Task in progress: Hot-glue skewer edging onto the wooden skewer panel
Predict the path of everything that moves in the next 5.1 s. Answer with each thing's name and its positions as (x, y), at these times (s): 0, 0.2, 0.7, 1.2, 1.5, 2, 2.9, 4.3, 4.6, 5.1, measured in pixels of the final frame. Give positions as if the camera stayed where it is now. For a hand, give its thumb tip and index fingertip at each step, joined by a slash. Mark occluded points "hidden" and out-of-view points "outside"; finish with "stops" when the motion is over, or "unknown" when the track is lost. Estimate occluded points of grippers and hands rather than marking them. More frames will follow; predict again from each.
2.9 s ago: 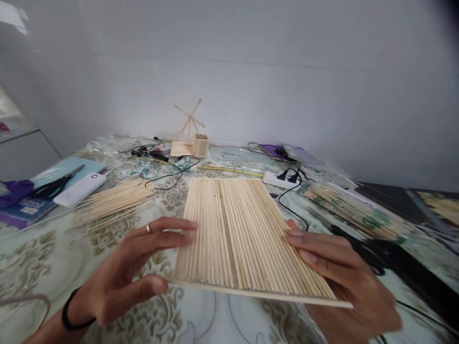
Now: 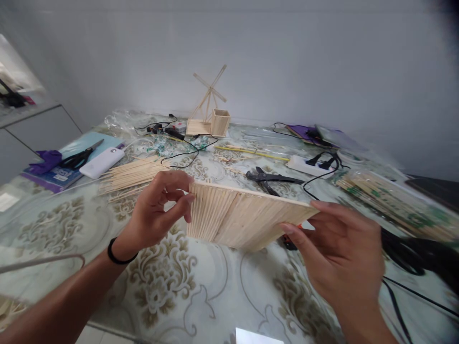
wooden skewer panel: (240, 216) (241, 216) (241, 215) (241, 217) (238, 216) (237, 219) (194, 277) stops
black hot glue gun: (289, 242) (289, 242) (289, 242) (289, 242) (289, 242) (301, 237) (267, 233) (258, 235) (257, 232) (253, 227)
left hand: (191, 197)/(189, 188) (193, 197)/(190, 186) (192, 196)/(193, 183) (194, 198)/(193, 186) (191, 197)/(190, 182) (197, 210)/(190, 182) (205, 236)/(223, 217) stops
right hand: (283, 223)/(310, 201) (282, 222)/(309, 203) (283, 223)/(311, 203) (302, 225)/(316, 200) (332, 221)/(317, 209) (294, 233)/(292, 223) (274, 237)/(279, 255) (262, 238)/(272, 255) (260, 235)/(266, 251) (258, 230)/(269, 249)

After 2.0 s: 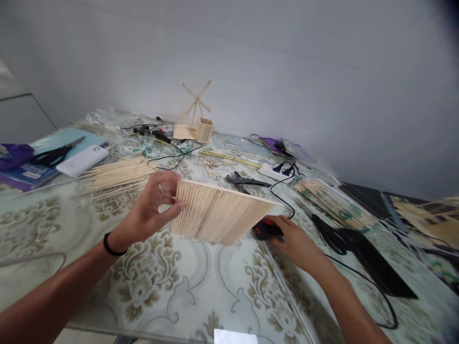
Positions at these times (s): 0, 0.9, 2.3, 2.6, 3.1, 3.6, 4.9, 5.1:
wooden skewer panel: (217, 212) (179, 266) (177, 265) (178, 266) (177, 267) (178, 268) (184, 265) (184, 266)
black hot glue gun: (267, 229) (241, 226) (234, 228) (233, 225) (230, 221) (229, 220) (228, 215) (230, 216)
left hand: (184, 206)/(179, 181) (189, 230)/(205, 214) (190, 231)/(203, 217) (190, 231)/(204, 217) (190, 233)/(204, 217) stops
right hand: (263, 228)/(261, 219) (246, 229)/(250, 244) (237, 231)/(245, 246) (236, 228)/(240, 243) (234, 224)/(242, 241) (231, 222)/(237, 239) (231, 216)/(236, 238) (233, 217)/(239, 239)

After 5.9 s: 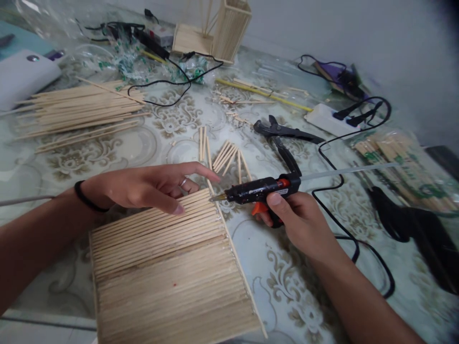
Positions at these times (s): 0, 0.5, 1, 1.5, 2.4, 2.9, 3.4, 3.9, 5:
wooden skewer panel: (171, 274) (171, 274) (169, 274) (168, 274) (164, 271) (163, 269) (164, 268) (167, 270) (160, 283)
black hot glue gun: (263, 190) (261, 190) (264, 189) (260, 194) (261, 204) (261, 211) (261, 214) (262, 206) (255, 190)
left hand: (193, 216)/(222, 185) (192, 214)/(219, 189) (191, 215)/(214, 188) (189, 216)/(214, 188) (189, 213)/(214, 186) (188, 211)/(213, 186) (189, 211)/(213, 185) (187, 212)/(212, 186) (187, 225)/(210, 197)
right hand: (265, 191)/(264, 220) (262, 192)/(261, 219) (267, 190)/(265, 220) (262, 194)/(266, 225) (263, 205)/(268, 232) (263, 213)/(268, 233) (262, 220)/(269, 237) (264, 207)/(266, 230) (256, 190)/(255, 219)

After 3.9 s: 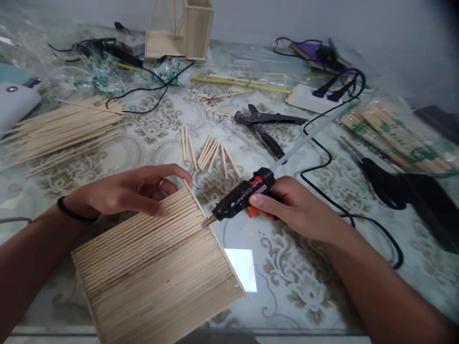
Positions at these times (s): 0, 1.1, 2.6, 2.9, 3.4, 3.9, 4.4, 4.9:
wooden skewer panel: (154, 270) (147, 283) (145, 280) stops
black hot glue gun: (243, 196) (236, 182) (250, 210) (251, 222) (249, 223) (259, 217) (252, 203) (250, 202)
left hand: (170, 213)/(193, 185) (169, 225)/(192, 196) stops
right hand: (242, 197)/(252, 219) (234, 182)/(242, 209) (225, 219)/(232, 215) (220, 230)/(235, 232) (223, 224)/(241, 232) (232, 218)/(243, 225) (222, 212)/(236, 215) (220, 210)/(231, 216)

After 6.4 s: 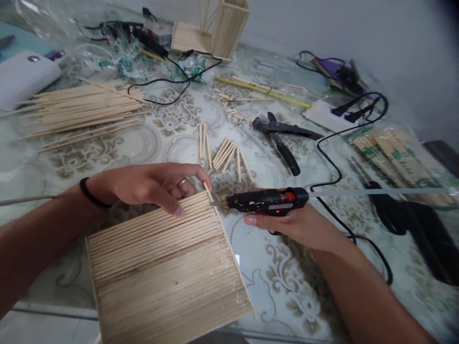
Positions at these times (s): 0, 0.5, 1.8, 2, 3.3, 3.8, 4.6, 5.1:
right hand: (239, 221)/(234, 207) (245, 223)/(253, 226) (251, 233)/(256, 226) (250, 231)/(253, 222) (238, 218)/(250, 218) (235, 217)/(252, 216) (240, 217)/(257, 215) (247, 220)/(253, 217)

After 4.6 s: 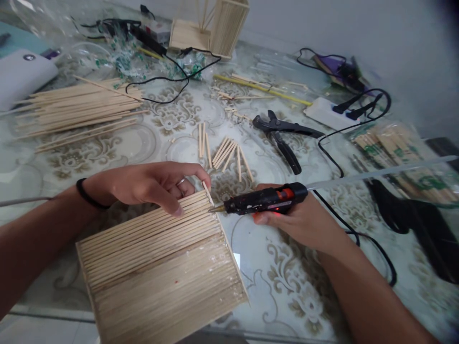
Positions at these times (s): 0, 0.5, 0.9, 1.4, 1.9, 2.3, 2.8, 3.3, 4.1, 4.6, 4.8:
black hot glue gun: (265, 201) (265, 202) (269, 203) (265, 208) (268, 211) (264, 201) (267, 209) (266, 209) (280, 203) (275, 212) (271, 214)
left hand: (188, 218)/(212, 190) (188, 216)/(212, 191) (190, 216)/(211, 190) (185, 212)/(209, 187) (185, 206)/(207, 182) (184, 207)/(208, 184) (185, 208)/(208, 183) (186, 209)/(208, 184) (185, 208)/(208, 184) (188, 221)/(211, 197) (188, 223)/(209, 197)
right hand: (240, 217)/(257, 215) (248, 220)/(253, 217) (253, 225)/(259, 220) (253, 232)/(260, 227) (260, 236)/(262, 229) (251, 225)/(256, 221) (257, 233)/(265, 230) (258, 232)/(264, 230) (259, 229)/(260, 218) (244, 227)/(246, 218) (239, 226)/(248, 221)

